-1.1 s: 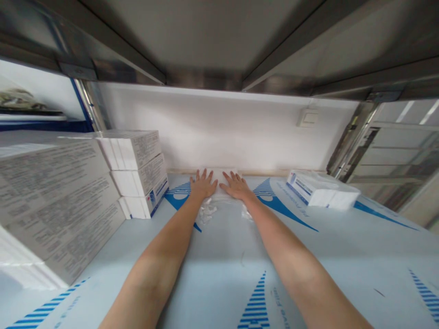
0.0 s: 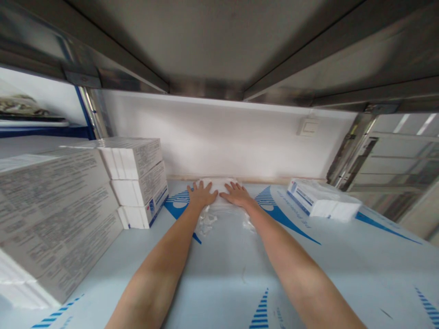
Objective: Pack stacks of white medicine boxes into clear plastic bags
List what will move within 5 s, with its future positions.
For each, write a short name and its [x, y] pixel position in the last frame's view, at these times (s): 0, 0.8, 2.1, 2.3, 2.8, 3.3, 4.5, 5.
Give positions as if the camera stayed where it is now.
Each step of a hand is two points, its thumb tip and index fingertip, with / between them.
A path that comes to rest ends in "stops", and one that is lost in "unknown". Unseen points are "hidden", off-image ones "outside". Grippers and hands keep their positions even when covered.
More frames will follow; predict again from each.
stack of white and blue medicine boxes: [312, 198] [316, 197] [242, 241] [236, 256] [241, 261] [241, 262] [247, 259] [234, 248]
clear plastic bag: [313, 196] [316, 193] [240, 230] [235, 242] [240, 247] [239, 247] [243, 254] [232, 263]
left hand: [218, 191]/[211, 183] [295, 217]/[297, 212] [240, 244]/[246, 216] [234, 261]/[244, 235] [246, 282]/[247, 247] [249, 259]/[226, 248] [244, 290]/[261, 274] [227, 261]/[222, 226]
right hand: [219, 193]/[225, 184] [315, 194]/[315, 183] [267, 248]/[250, 217] [262, 262]/[244, 230] [250, 257]/[240, 227] [255, 247]/[240, 231] [277, 291]/[300, 291] [268, 282]/[252, 238]

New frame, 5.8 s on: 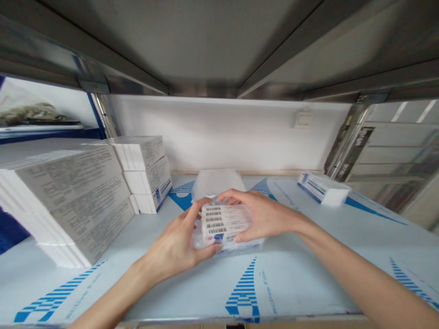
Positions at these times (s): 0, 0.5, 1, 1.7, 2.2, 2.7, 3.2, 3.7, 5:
stack of white and blue medicine boxes: [226, 225] [218, 184] [161, 235] [130, 232] [125, 237] [124, 235] [129, 234] [123, 228] [123, 228]
clear plastic bag: [226, 242] [231, 229] [231, 229] [231, 229] [231, 229] [231, 229] [231, 229] [224, 244] [236, 230]
left hand: [217, 245]/[211, 202] [205, 230]/[175, 182] [149, 256]/[126, 213] [77, 267]/[86, 246] [82, 230]/[27, 212] [79, 231]/[25, 213] [56, 223]/outside [179, 209]/[183, 211] [210, 202]/[199, 207]
right hand: [237, 242]/[218, 201] [215, 172]/[222, 154] [127, 216]/[143, 202] [88, 261]/[107, 220] [68, 277]/[106, 205] [63, 279]/[100, 206] [88, 278]/[115, 206] [202, 231]/[182, 229] [263, 191]/[259, 183]

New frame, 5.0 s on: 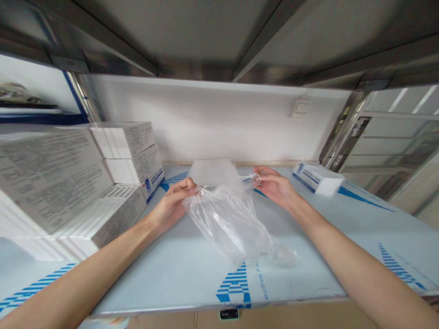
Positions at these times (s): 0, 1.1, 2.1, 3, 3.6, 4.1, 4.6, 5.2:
clear plastic bag: [230, 219] [244, 230] [242, 214] [230, 195] [227, 190] [225, 194] [216, 189] [214, 187]
left hand: [201, 190]/[189, 196] [213, 216]/[206, 215] [211, 201]/[206, 203] [196, 185]/[196, 189] [213, 206]/[196, 162] [208, 199]/[206, 190] [188, 184]/[186, 182] [185, 185]/[181, 182]
right hand: [258, 180]/[253, 171] [268, 167]/[272, 178] [264, 168]/[272, 170] [264, 162]/[265, 170] [241, 181]/[233, 166] [235, 208]/[227, 171] [240, 180]/[236, 180] [242, 187]/[242, 179]

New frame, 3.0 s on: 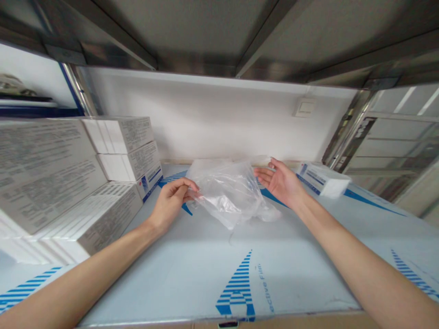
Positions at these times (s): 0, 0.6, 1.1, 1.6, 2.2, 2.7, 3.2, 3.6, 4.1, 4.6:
clear plastic bag: [232, 195] [230, 188] [227, 192] [218, 187] [216, 185] [218, 186] [216, 179] [215, 185] [212, 227] [241, 186]
left hand: [196, 183]/[196, 187] [214, 205]/[196, 159] [209, 198]/[207, 188] [187, 182]/[184, 180] [183, 183]/[180, 180] [187, 185]/[178, 184] [178, 180]/[170, 172] [176, 178]/[180, 174] [195, 182]/[180, 182] [217, 176]/[214, 142]
right hand: [268, 160]/[269, 169] [244, 179]/[236, 164] [238, 208]/[229, 169] [243, 178]/[238, 179] [245, 186]/[245, 178] [250, 177]/[249, 173] [257, 171]/[256, 166] [248, 179]/[246, 172] [249, 175]/[242, 161] [258, 163]/[260, 154]

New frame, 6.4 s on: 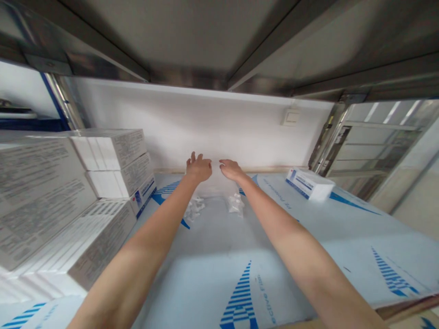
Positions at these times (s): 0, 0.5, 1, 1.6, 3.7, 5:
left hand: [207, 166]/[209, 161] [210, 181]/[204, 170] unknown
right hand: [221, 166]/[219, 161] [209, 182]/[212, 170] [209, 183]/[212, 170] [209, 183]/[211, 174] [220, 181]/[217, 175] [310, 183]/[323, 172]

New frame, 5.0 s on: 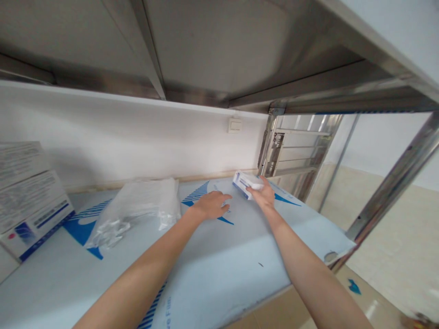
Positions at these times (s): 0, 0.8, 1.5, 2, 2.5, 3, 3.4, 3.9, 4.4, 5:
stack of white and blue medicine boxes: [248, 185] [126, 251] [116, 272] [119, 273] [106, 280] [94, 284] [102, 280] [95, 275] [119, 266] [120, 265]
clear plastic bag: [249, 182] [133, 239] [123, 255] [126, 259] [113, 264] [99, 268] [110, 264] [96, 291] [118, 290] [109, 300]
left hand: [229, 205]/[232, 197] [109, 265]/[134, 223] [103, 284]/[123, 250] [111, 275]/[125, 257] [94, 277]/[70, 276] [56, 275]/[52, 253] [78, 274]/[92, 266] [65, 295]/[60, 298] [94, 290]/[115, 241] [89, 302]/[120, 236]
right hand: [247, 187]/[259, 176] [165, 254]/[132, 212] [121, 256]/[113, 227] [122, 272]/[127, 251] [115, 290]/[135, 253] [138, 246]/[131, 242] [127, 257]/[121, 243] [95, 290]/[133, 287] [130, 278]/[147, 233] [138, 301]/[140, 221]

